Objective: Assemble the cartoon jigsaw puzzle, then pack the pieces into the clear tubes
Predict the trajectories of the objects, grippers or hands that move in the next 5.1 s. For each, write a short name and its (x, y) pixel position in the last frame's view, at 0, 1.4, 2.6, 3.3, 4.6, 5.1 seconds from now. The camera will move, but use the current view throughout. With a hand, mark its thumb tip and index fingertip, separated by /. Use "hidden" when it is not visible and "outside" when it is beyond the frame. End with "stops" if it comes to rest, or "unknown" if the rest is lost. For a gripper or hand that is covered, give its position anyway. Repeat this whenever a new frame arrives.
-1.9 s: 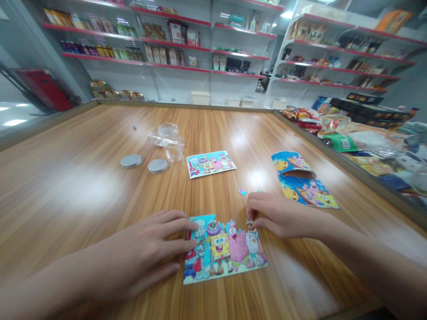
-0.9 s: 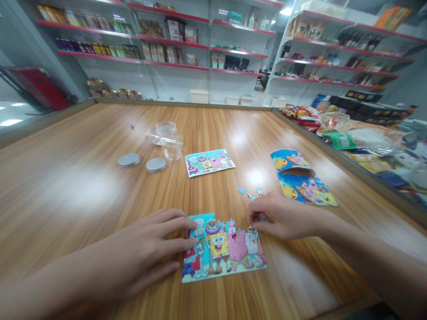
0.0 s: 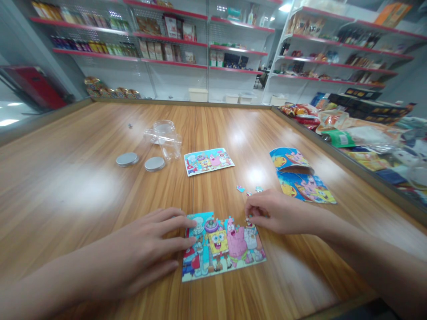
turquoise puzzle piece with pink and dark markings: (249, 194) (251, 205) (255, 205) (253, 205) (244, 219) (244, 220)
right hand: (254, 217)/(253, 218) (257, 202)/(251, 203) (254, 207)/(257, 205) (256, 210)/(257, 206) (246, 219)/(243, 220) (249, 211)/(249, 214)

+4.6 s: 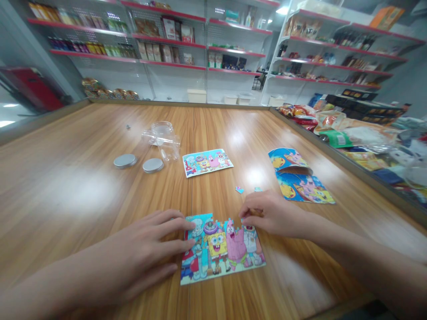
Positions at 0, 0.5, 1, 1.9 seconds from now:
right hand: (245, 220)/(242, 221) (249, 213)/(248, 216) (249, 222)/(247, 224) (264, 188)/(260, 189)

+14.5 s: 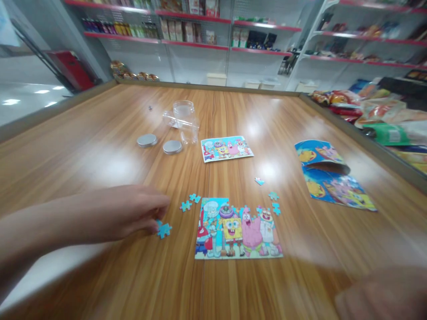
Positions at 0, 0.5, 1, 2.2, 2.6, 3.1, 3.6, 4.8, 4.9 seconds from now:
blue and pink puzzle piece: (260, 181) (260, 181) (260, 181) (260, 181) (260, 181) (260, 181) (258, 182) (265, 196) (264, 210)
light blue puzzle piece: (159, 223) (166, 219) (184, 209) (257, 209) (257, 210) (256, 209) stops
light blue puzzle piece: (164, 231) (173, 229) (174, 228) hidden hidden hidden hidden hidden hidden
left hand: (154, 220)/(152, 224) (163, 220)/(160, 221) (177, 216)/(178, 222) (197, 261)/(231, 248) stops

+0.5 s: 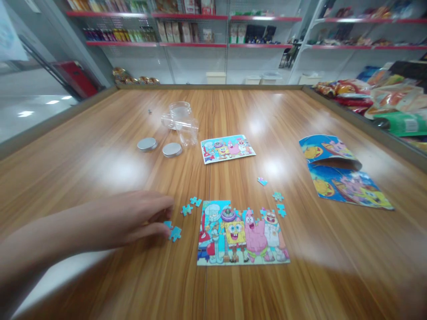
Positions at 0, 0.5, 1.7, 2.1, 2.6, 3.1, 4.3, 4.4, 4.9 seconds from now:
blue and pink puzzle piece: (262, 181) (262, 181) (262, 181) (262, 181) (262, 181) (261, 182) (269, 197) (268, 211) (265, 212)
light blue puzzle piece: (167, 224) (184, 214) (260, 211) (260, 212) (259, 211) stops
left hand: (165, 225)/(162, 226) (178, 221)/(179, 227) (200, 267)/(235, 254) stops

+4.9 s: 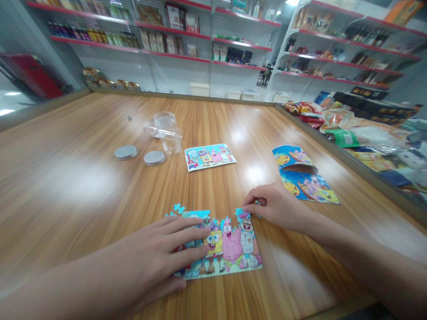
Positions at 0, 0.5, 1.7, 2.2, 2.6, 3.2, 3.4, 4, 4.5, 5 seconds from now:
turquoise and green puzzle piece: (257, 201) (257, 201) (252, 199) (234, 222) (234, 222) (232, 221) hidden hidden hidden hidden
right hand: (245, 208)/(245, 210) (246, 208)/(248, 211) (255, 202)/(258, 202) (241, 221)/(238, 222) (240, 221)/(240, 223) (239, 222)/(239, 227) (239, 217)/(238, 220) (238, 215)/(240, 218) (238, 218)/(240, 221) (237, 219)/(238, 221)

